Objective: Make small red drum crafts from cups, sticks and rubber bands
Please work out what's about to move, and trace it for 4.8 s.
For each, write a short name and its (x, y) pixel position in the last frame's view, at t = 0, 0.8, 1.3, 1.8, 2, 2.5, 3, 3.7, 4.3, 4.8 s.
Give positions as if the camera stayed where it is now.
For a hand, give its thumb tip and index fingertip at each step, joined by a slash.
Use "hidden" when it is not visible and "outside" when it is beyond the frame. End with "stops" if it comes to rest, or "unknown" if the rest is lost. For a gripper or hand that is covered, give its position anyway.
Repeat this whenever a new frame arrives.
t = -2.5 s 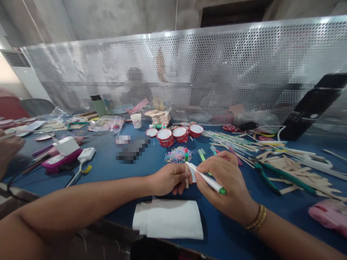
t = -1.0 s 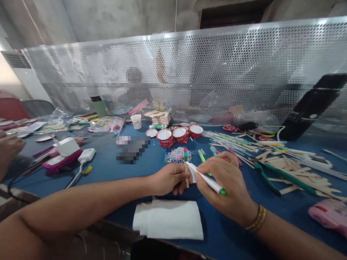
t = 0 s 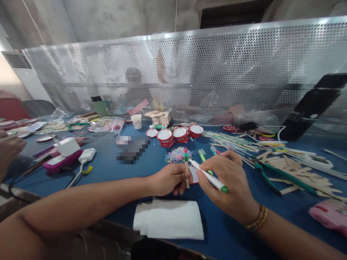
right hand: (201, 171)/(203, 174) (203, 171)/(199, 169) (202, 173)/(203, 173) (202, 175)/(198, 172) (203, 177)/(201, 173) (201, 177)/(198, 175) stops

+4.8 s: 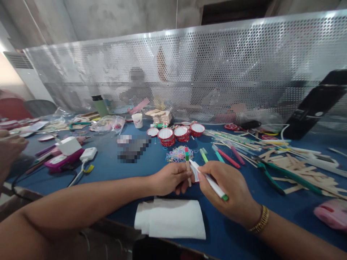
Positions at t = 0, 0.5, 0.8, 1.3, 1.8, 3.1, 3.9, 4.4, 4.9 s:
white marker with green end: (209, 180) (208, 179) (214, 175) (245, 137) (220, 150) (212, 157) (213, 152) stops
right hand: (201, 177)/(200, 175) (200, 176)/(198, 174) (205, 172)/(202, 170) (233, 139)/(228, 133) (221, 152)/(220, 154) (212, 158)/(217, 161) (211, 150)/(207, 146) (205, 149)/(203, 144) (204, 149)/(204, 144)

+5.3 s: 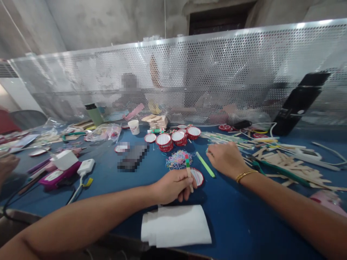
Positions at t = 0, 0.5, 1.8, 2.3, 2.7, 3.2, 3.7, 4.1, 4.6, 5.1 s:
light green marker: (206, 165) (208, 159) (209, 187) (208, 186) (207, 185) (208, 186) (207, 185) (207, 187) (209, 184) (206, 186)
right hand: (208, 153)/(211, 155) (212, 159)/(215, 162) (202, 182)/(203, 184) (201, 181)/(202, 184) (201, 182)/(202, 184) (201, 182)/(202, 185) (201, 181)/(201, 182) (201, 182)/(200, 183) (201, 178)/(202, 182) (199, 181)/(199, 183)

